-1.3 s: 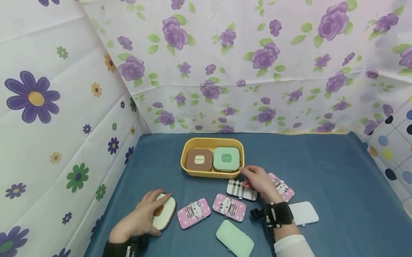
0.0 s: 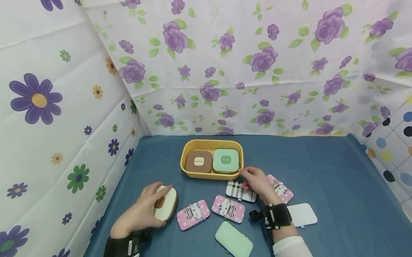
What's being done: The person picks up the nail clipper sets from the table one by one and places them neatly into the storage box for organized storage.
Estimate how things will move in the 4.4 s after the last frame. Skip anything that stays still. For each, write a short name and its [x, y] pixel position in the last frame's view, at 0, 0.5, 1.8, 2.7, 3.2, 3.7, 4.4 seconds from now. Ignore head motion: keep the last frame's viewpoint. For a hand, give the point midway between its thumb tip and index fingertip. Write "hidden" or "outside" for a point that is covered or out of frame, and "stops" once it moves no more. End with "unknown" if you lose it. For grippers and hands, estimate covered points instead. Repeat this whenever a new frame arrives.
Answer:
cream square case with brown label: [164, 203] [175, 193] [199, 163] [203, 155] stops
left hand: [169, 201] [180, 191] [202, 162] [207, 154] stops

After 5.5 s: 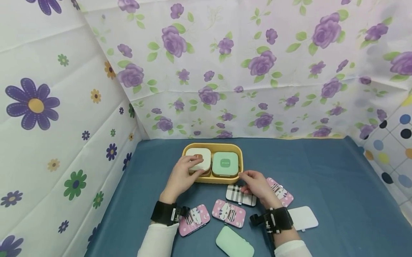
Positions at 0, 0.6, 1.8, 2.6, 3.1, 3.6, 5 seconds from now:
pink cartoon nail clipper case: [194, 220] [194, 220] [194, 220] [193, 219] [193, 219] [194, 219] [216, 171]
left hand: [201, 165] [203, 175] [196, 194] [196, 219] [196, 218] [196, 216] [216, 171]

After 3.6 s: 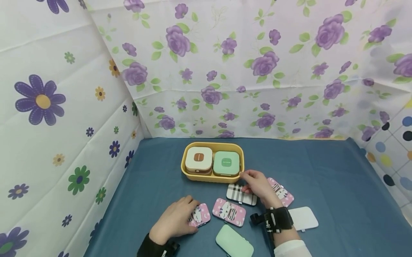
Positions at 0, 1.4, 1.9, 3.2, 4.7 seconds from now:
pink cartoon nail clipper case: [194, 217] [217, 170] [229, 156] stops
left hand: [197, 215] [217, 170] [228, 156] [228, 153] [227, 153]

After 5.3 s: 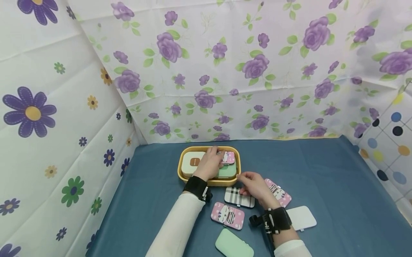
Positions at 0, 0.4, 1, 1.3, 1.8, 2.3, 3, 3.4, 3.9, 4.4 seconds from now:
white nail clipper case: [300, 218] [300, 218] [300, 218] [300, 218] [300, 218] [300, 218] [300, 218] [295, 220] [297, 221] [293, 223]
left hand: [222, 156] [221, 156] [200, 149] [173, 157] [177, 169] [179, 171] stops
right hand: [233, 175] [233, 175] [234, 175] [233, 175] [234, 175] [234, 174] [257, 184] [285, 215] [288, 219] [286, 223]

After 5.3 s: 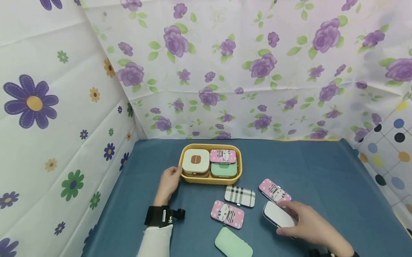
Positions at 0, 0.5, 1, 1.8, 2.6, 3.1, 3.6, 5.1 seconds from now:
white nail clipper case: [279, 216] [265, 196] [262, 189] [248, 171] [231, 165] [228, 166] [225, 166] [223, 171]
right hand: [272, 216] [258, 195] [256, 187] [242, 171] [226, 165] [224, 166] [221, 168] [221, 172]

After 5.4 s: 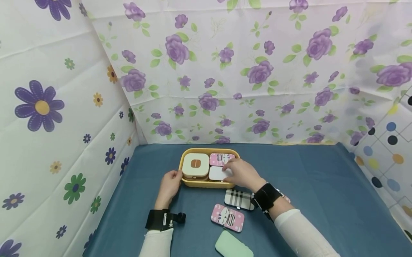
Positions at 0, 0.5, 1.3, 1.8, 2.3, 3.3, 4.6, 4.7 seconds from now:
right hand: [220, 175] [220, 175] [220, 175] [247, 177] [270, 190] [268, 194] stops

